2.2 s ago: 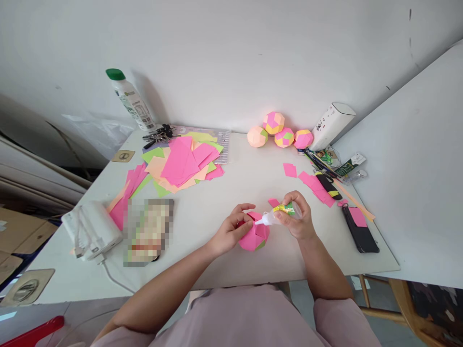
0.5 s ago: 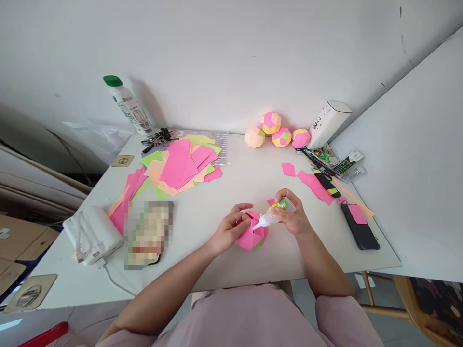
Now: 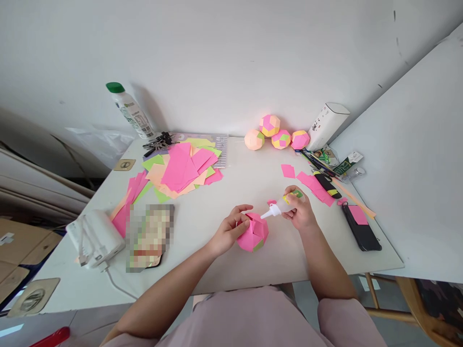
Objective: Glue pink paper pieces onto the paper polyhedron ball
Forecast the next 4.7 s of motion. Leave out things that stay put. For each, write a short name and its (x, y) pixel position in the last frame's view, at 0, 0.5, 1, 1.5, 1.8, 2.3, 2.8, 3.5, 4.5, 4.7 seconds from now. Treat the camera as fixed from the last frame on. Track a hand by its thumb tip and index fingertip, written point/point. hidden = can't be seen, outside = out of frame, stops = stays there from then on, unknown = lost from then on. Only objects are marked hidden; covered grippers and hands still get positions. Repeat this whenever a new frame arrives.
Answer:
pink paper polyhedron ball with an opening: (252, 232) (253, 233) (252, 233) (252, 236) (252, 237) (251, 239) stops
small glue bottle with yellow-green label: (284, 204) (290, 203) (294, 189) stops
left hand: (251, 220)/(249, 231) (251, 219)/(248, 231) (250, 222)/(250, 231) (252, 228)/(252, 236) (252, 227)/(252, 236) (250, 226)/(248, 235) (244, 230)/(244, 236) (246, 226)/(245, 237) (248, 230)/(249, 242) (248, 228)/(249, 242)
right hand: (285, 195)/(286, 197) (295, 198)/(290, 195) (285, 193)/(295, 185) (296, 203)/(297, 196) (261, 226)/(256, 224) (259, 234)/(255, 226) (259, 234)/(255, 226) (258, 222)/(252, 216) (254, 237)/(243, 221) (255, 236)/(244, 221)

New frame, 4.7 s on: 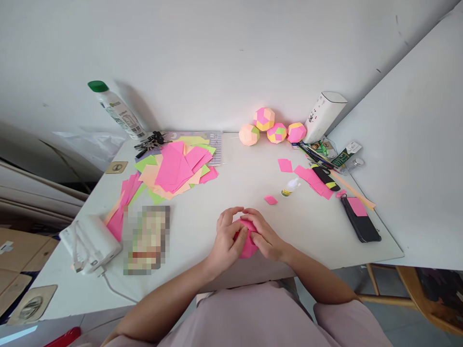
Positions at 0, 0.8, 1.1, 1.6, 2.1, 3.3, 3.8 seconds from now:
pink paper polyhedron ball with an opening: (246, 238) (248, 224) stops
left hand: (244, 226)/(245, 240) (245, 219)/(243, 234) (249, 225)/(245, 234) (247, 222)/(247, 234) (248, 230)/(246, 235) (245, 222)/(242, 235) (234, 211)/(239, 214)
right hand: (252, 234)/(240, 219) (250, 232)/(248, 208) (250, 232)/(248, 207) (253, 232)/(248, 208) (252, 224)/(249, 210) (253, 223)/(250, 212) (259, 210)/(254, 207)

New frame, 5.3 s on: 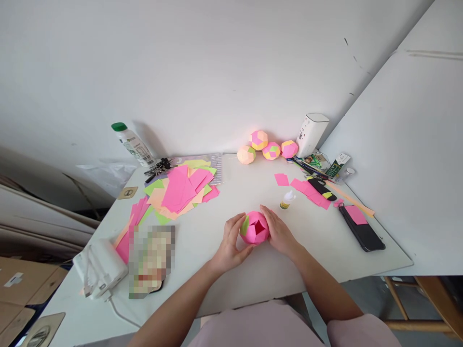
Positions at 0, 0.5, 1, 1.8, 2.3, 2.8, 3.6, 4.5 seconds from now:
pink paper polyhedron ball with an opening: (255, 228) (251, 230) (250, 232) (247, 270) (247, 264) (249, 260) (246, 248) (241, 253)
black-handled scissors: (315, 173) (315, 173) (315, 173) (315, 173) (315, 173) (315, 173) (318, 179) (254, 224)
left hand: (253, 243)/(247, 217) (256, 247)/(244, 215) (252, 250)/(246, 214) (240, 279)/(255, 251) (241, 270)/(255, 245) (244, 261)/(253, 238) (242, 257)/(251, 228) (229, 263)/(249, 223)
right hand: (266, 227)/(260, 207) (262, 230)/(254, 213) (265, 229)/(255, 217) (253, 249)/(253, 254) (255, 242)/(250, 247) (285, 199)/(280, 201) (319, 184)/(322, 182) (260, 223)/(257, 223)

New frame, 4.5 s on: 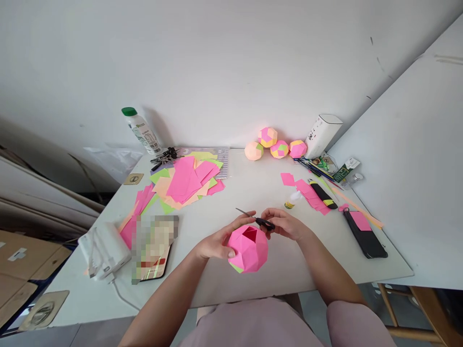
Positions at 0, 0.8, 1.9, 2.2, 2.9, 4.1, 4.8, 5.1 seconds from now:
pink paper polyhedron ball with an opening: (247, 249) (251, 241) (251, 246) (252, 247) (254, 249) (255, 250) stops
black-handled scissors: (260, 222) (285, 235) (266, 243) (268, 237) (271, 242) (275, 246) (281, 248) (275, 250)
left hand: (236, 258)/(256, 220) (247, 248)/(255, 219) (249, 251)/(256, 223) (248, 254)/(257, 226) (251, 254)/(259, 226) (253, 254)/(261, 227) stops
right hand: (266, 221)/(263, 221) (289, 237)/(282, 235) (271, 240)/(271, 243) (275, 236)/(270, 239) (274, 243)/(271, 243) (279, 247)/(275, 247) (282, 251)/(276, 248) (279, 249)/(275, 247)

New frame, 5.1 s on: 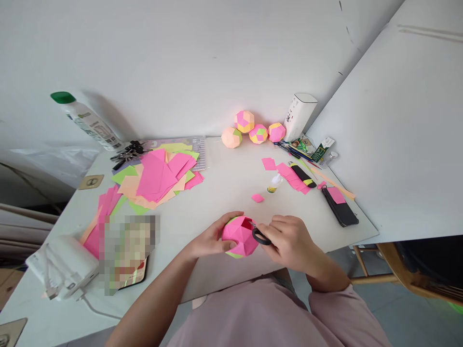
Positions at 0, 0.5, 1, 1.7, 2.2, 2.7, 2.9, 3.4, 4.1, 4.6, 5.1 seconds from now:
pink paper polyhedron ball with an opening: (240, 237) (238, 218) (235, 212) (238, 219) (231, 211) (230, 208) (229, 209) (227, 213) (221, 198) stops
black-handled scissors: (257, 233) (250, 216) (251, 212) (251, 195) (243, 201) stops
small pink paper diamond: (258, 199) (258, 199) (258, 199) hidden hidden (257, 197) (258, 195) (256, 195) (255, 196) (249, 200) (234, 214)
left hand: (237, 242)/(244, 214) (239, 232)/(238, 202) (239, 227)/(233, 197) (239, 236)/(232, 202) (235, 225)/(223, 197) (234, 221)/(224, 194) (236, 222)/(223, 194) (236, 221)/(218, 192) (231, 210)/(204, 185) (224, 210)/(208, 196) (237, 216)/(237, 221)
right hand: (260, 232)/(257, 230) (255, 215)/(247, 213) (255, 210)/(246, 208) (252, 198)/(247, 192) (253, 200)/(247, 197) (259, 198)/(255, 196) (259, 195)/(254, 193) (258, 194)/(253, 193) (258, 195)/(252, 194) (252, 199)/(248, 197) (242, 214)/(236, 213)

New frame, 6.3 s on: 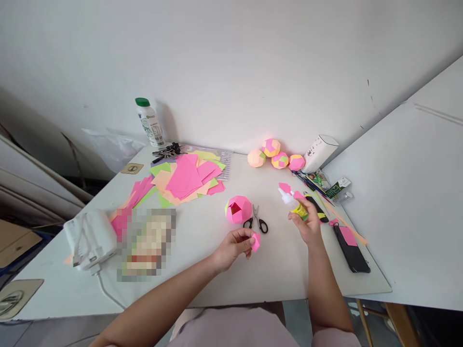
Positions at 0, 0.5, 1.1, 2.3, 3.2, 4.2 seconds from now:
small glue bottle with yellow-green label: (294, 205) (282, 222) (275, 223) stops
right hand: (292, 213)/(296, 200) (282, 218)/(284, 216) (275, 223)/(276, 212) (273, 227)/(272, 210) (273, 225)/(274, 215) (272, 230)/(274, 217)

